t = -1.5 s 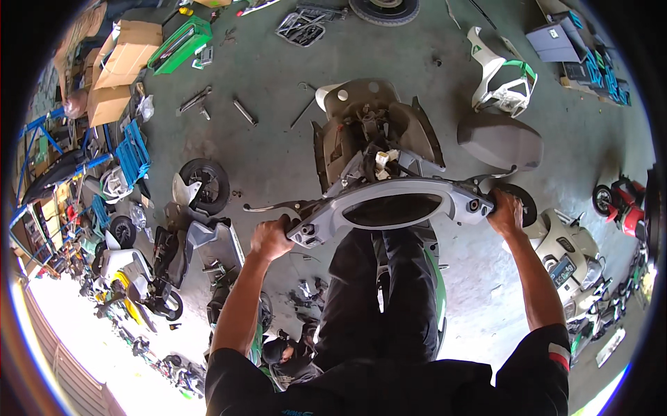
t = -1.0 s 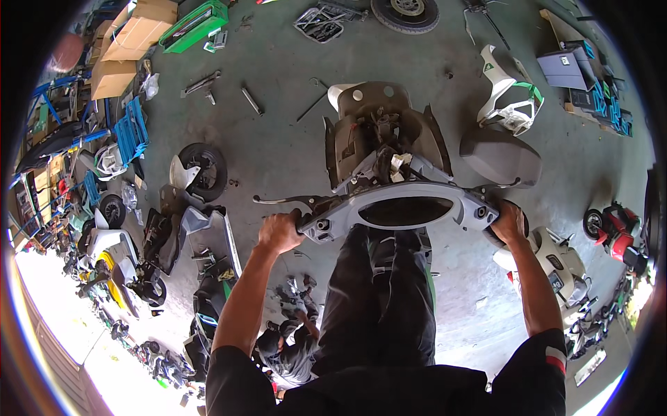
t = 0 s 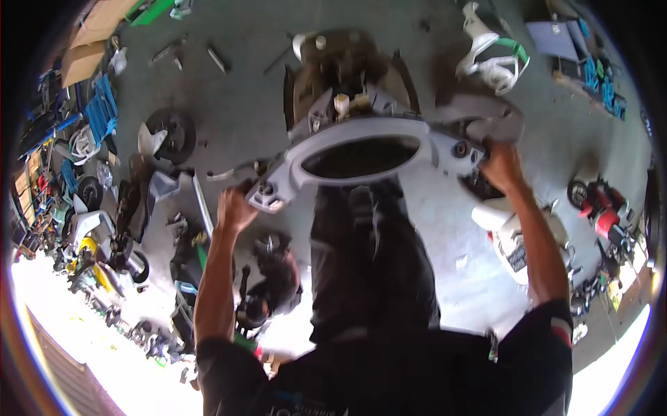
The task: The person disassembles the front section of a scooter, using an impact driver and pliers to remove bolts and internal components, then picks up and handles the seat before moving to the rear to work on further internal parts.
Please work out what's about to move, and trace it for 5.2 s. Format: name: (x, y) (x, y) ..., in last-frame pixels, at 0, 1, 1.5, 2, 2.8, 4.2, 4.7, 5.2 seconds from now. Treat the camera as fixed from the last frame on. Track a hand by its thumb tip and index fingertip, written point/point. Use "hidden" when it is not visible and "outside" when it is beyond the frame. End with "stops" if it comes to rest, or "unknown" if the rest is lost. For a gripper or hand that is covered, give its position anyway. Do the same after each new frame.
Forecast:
grey scooter handlebar assembly: (363, 154) (360, 104) (357, 52) (354, 47) (318, 52) (322, 41) stops
left hand: (262, 191)/(257, 178) (235, 160)/(229, 143) (230, 45)/(220, 35) (232, 33)/(225, 18) (239, 57)/(234, 45) (219, 227)/(223, 229) (218, 204)/(225, 206) (213, 206)/(219, 208)
right hand: (482, 153)/(485, 143) (498, 153)/(503, 139) (493, 53)/(499, 45) (461, 83)/(473, 74) (349, 249)/(358, 250) (356, 125)/(368, 119) (366, 162)/(377, 154) (368, 161)/(380, 153)

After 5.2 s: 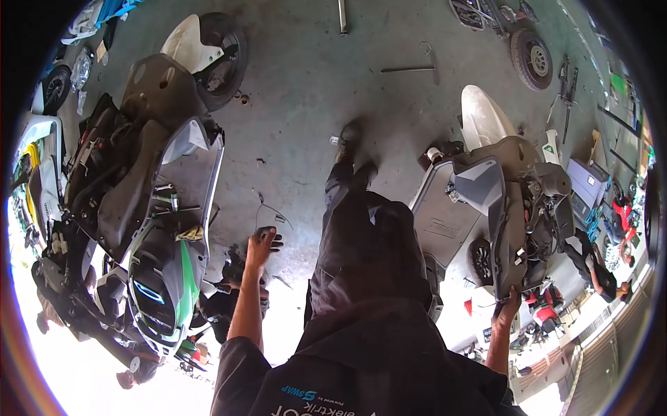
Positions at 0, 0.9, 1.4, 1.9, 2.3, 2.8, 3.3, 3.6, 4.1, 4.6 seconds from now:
left hand: (272, 228)/(275, 231) (283, 237)/(286, 239) (264, 212)/(266, 210) (290, 180)/(287, 176) (251, 163)/(252, 164) (226, 86)/(230, 94) outside outside unknown
right hand: (514, 287)/(514, 278) (525, 272)/(522, 266) (455, 280)/(452, 275) (427, 277)/(422, 276) (452, 217)/(446, 215) (464, 113)/(455, 116) (507, 28)/(498, 30) (522, 23)/(514, 24) (475, 1)/(463, 4) (532, 27)/(522, 23)

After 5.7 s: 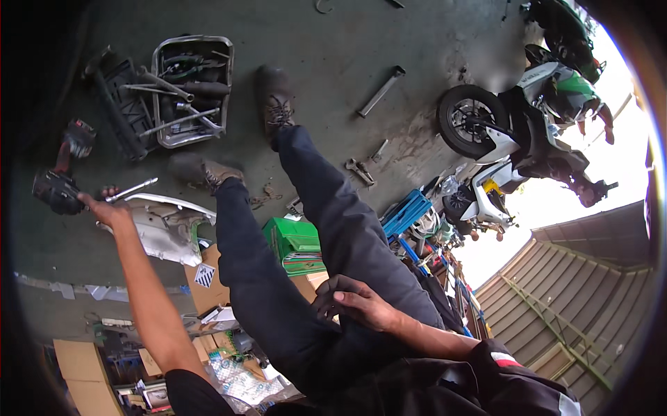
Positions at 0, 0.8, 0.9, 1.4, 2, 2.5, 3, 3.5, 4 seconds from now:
cordless impact driver: (63, 177) (57, 175) (56, 176) (96, 127) outside outside outside stops
left hand: (81, 192)/(102, 192) (63, 185)/(60, 191) (57, 182)/(56, 185) (91, 159)/(64, 152) outside outside (301, 15)/outside (515, 409)/(518, 394) outside
right hand: (336, 295)/(322, 294) (334, 292)/(319, 292) (334, 293)/(318, 293) (337, 291)/(319, 291) (349, 267)/(327, 268) (356, 270)/(336, 271) (366, 264)/(343, 264) (349, 253)/(335, 252) (424, 258)/(412, 251)

